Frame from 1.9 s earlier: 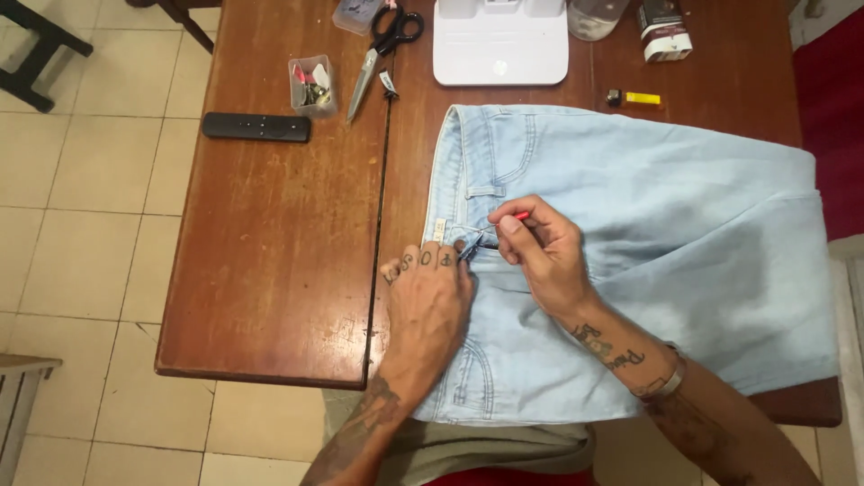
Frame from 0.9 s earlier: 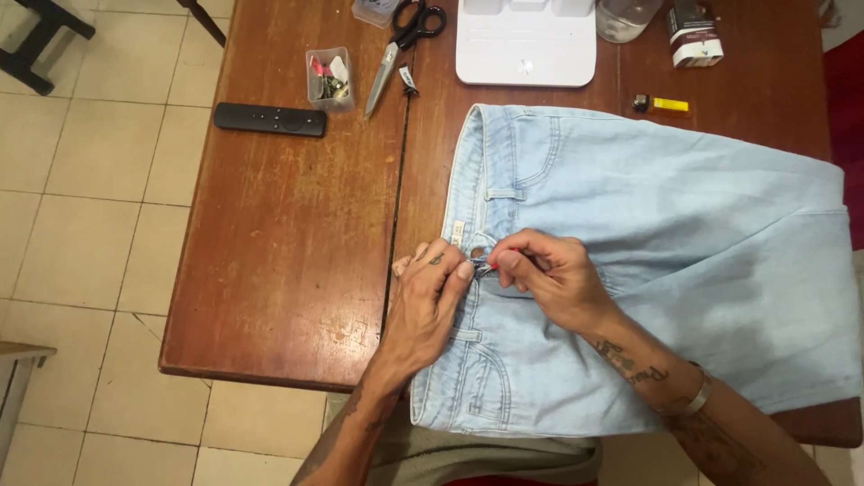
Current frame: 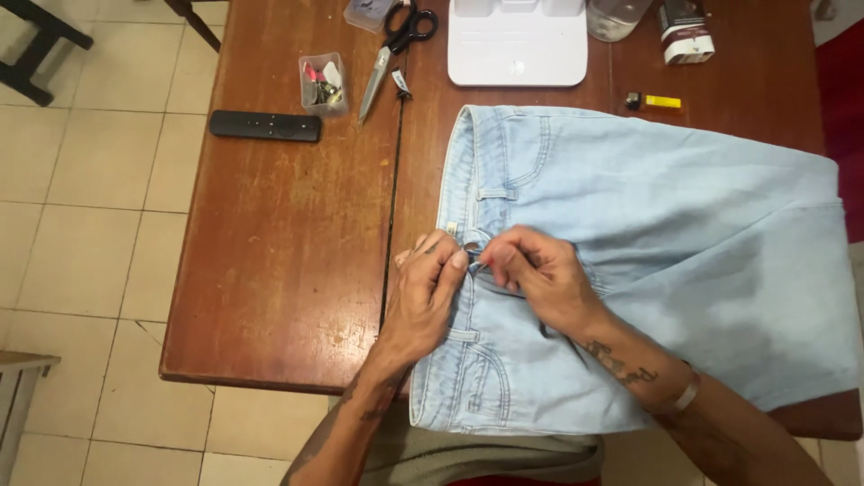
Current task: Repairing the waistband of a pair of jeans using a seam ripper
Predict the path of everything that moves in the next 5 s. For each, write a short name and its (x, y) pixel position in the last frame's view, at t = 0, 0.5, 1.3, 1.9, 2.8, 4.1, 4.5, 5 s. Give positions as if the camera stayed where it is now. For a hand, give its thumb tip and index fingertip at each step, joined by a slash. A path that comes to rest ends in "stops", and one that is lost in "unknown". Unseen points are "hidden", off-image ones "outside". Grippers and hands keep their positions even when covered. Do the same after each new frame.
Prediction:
red seam ripper: (485, 259) (487, 259) (528, 215) (521, 222) (502, 254) (507, 251) (510, 233) (492, 247)
left hand: (462, 250)/(453, 280) (466, 249)/(459, 279) (500, 295)/(464, 281) (500, 268)/(477, 272) (468, 266)/(461, 294) (474, 260)/(460, 288) (483, 236)/(467, 260) (478, 236)/(459, 268)
right hand: (498, 243)/(485, 258) (499, 241)/(485, 257) (547, 198)/(527, 210) (530, 221)/(519, 211) (504, 244)/(494, 248) (514, 233)/(502, 247) (519, 208)/(507, 225) (495, 230)/(488, 240)

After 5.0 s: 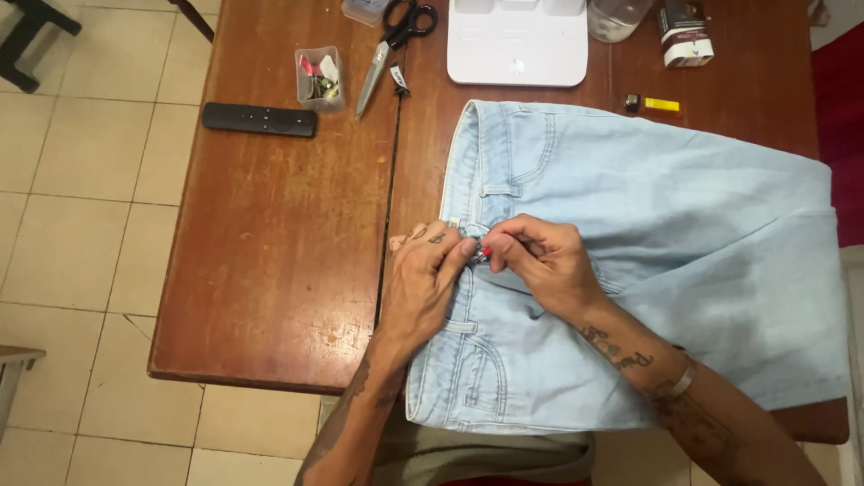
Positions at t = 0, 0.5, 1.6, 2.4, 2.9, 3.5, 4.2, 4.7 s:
light blue jeans: (632, 270) (635, 272) (633, 276) (638, 289) (628, 279) (634, 269) stops
left hand: (474, 242)/(454, 273) (474, 240)/(452, 275) (473, 230)/(458, 268) (458, 263)/(458, 288) (451, 264)/(454, 288) (456, 268)/(460, 283) (459, 269)/(466, 281) (464, 271)/(468, 286)
right hand: (491, 236)/(483, 245) (496, 231)/(484, 242) (482, 251)/(473, 261) (508, 213)/(494, 234) (490, 225)/(482, 245) (489, 235)/(480, 253) (486, 230)/(480, 251) (480, 238)/(479, 263)

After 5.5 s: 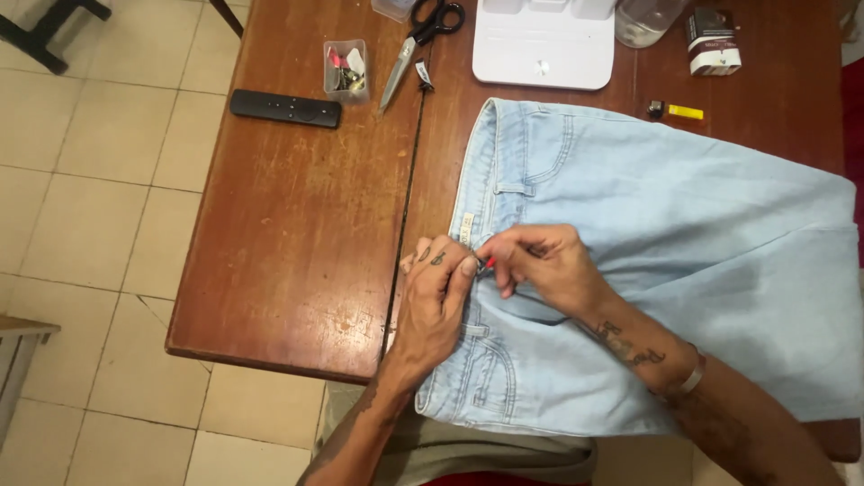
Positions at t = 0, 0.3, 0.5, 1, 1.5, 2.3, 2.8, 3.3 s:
red seam ripper: (490, 263) (497, 253) (499, 253) (497, 256) (487, 270) (539, 219) (527, 228) (581, 251)
light blue jeans: (648, 274) (651, 280) (654, 281) (651, 279) (645, 284) (665, 299) (658, 300) (651, 296)
left hand: (469, 259)/(470, 282) (472, 262)/(474, 283) (472, 262)/(474, 283) (479, 264)/(480, 284) (473, 262)/(474, 285) (498, 280)/(486, 291) (487, 277)/(474, 287) (469, 264)/(465, 281)
right hand: (495, 244)/(483, 255) (502, 230)/(489, 250) (501, 228)/(489, 250) (498, 231)/(491, 255) (490, 251)/(475, 261) (503, 285)/(517, 209) (491, 272)/(503, 221) (566, 238)/(569, 218)

